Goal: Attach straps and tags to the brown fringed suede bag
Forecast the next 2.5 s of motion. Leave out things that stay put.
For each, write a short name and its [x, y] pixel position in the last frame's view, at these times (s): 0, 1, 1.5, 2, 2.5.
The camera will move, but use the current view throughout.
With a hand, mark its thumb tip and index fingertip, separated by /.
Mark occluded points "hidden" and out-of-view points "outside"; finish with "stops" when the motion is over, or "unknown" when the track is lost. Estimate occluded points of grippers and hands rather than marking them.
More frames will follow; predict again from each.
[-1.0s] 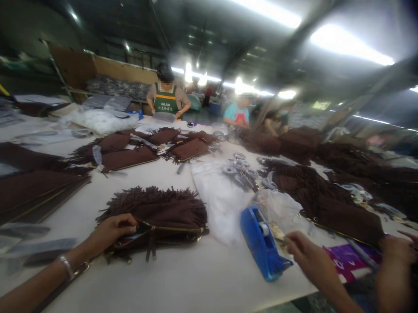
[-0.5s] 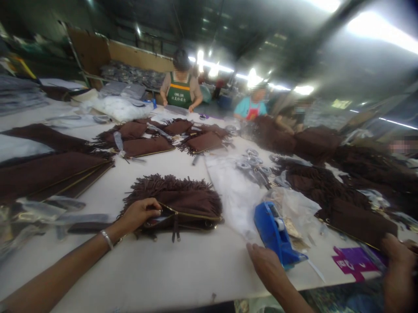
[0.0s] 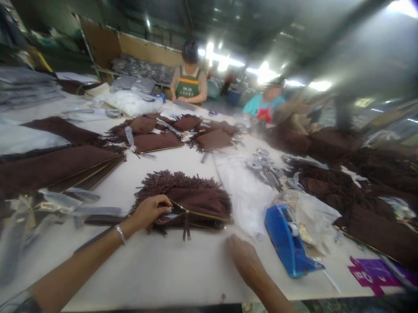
left hand: [170, 209]/[171, 208] [165, 211]/[170, 207] [165, 211]/[170, 206] [165, 210]/[169, 206] [162, 214]/[165, 210]
right hand: [238, 247]/[230, 244] [191, 211]/[188, 216] [181, 209]/[177, 209] [179, 207]/[174, 207] [176, 207]/[174, 212]

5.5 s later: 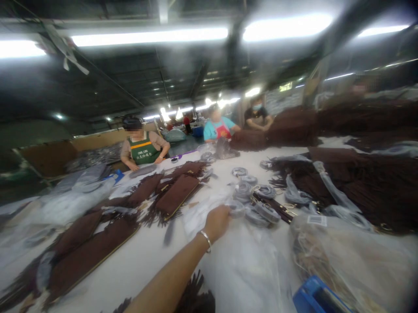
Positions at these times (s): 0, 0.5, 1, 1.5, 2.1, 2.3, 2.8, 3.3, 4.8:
coiled strap in plastic wrap: [239, 211] outside hidden hidden hidden hidden hidden hidden hidden

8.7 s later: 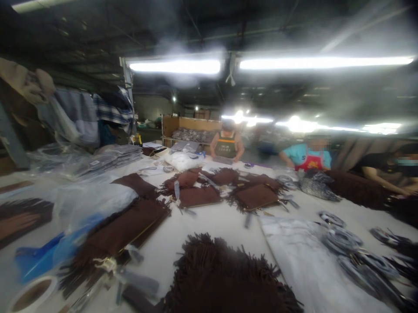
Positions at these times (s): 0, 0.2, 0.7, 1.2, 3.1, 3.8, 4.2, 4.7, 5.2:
brown fringed suede bag: hidden hidden outside [236, 311] outside outside outside stops

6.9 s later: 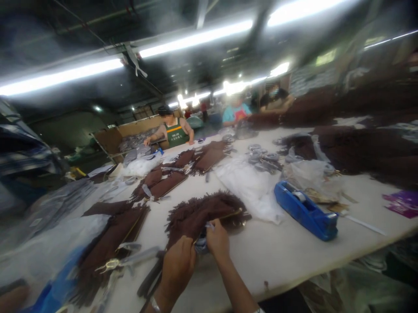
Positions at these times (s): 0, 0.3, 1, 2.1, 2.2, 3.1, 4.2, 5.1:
brown fringed suede bag: [202, 217] [202, 218] [203, 217] [192, 224] [193, 224] [193, 223] [184, 230] [186, 221]
left hand: [191, 246]/[194, 246] [194, 248]/[196, 250] [197, 248]/[197, 254] [191, 250]/[192, 250] [190, 248]/[192, 244] [199, 243]/[202, 227] [201, 235]/[203, 230] [171, 213]/[166, 218]
right hand: [212, 228]/[210, 226] [210, 229]/[209, 225] [204, 251]/[205, 232] [210, 248]/[207, 241] [207, 254]/[204, 247] [204, 245]/[202, 241] [199, 281]/[195, 281] [216, 204]/[223, 206]

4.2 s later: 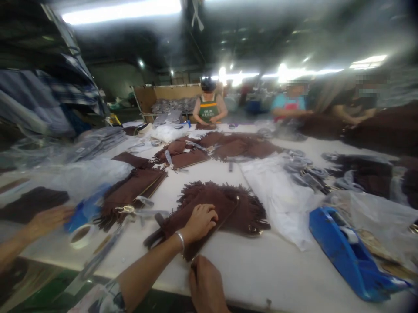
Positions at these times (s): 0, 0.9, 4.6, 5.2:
brown fringed suede bag: [201, 213] [208, 207] [222, 205] [222, 205]
small brown paper tag: hidden hidden [388, 244] [238, 254]
left hand: [214, 224]/[218, 221] [193, 192]/[185, 193] [257, 219]/[249, 215] [239, 258]/[242, 270]
right hand: [201, 265]/[197, 263] [239, 201]/[245, 205] [410, 237]/[390, 235] [239, 226]/[235, 226]

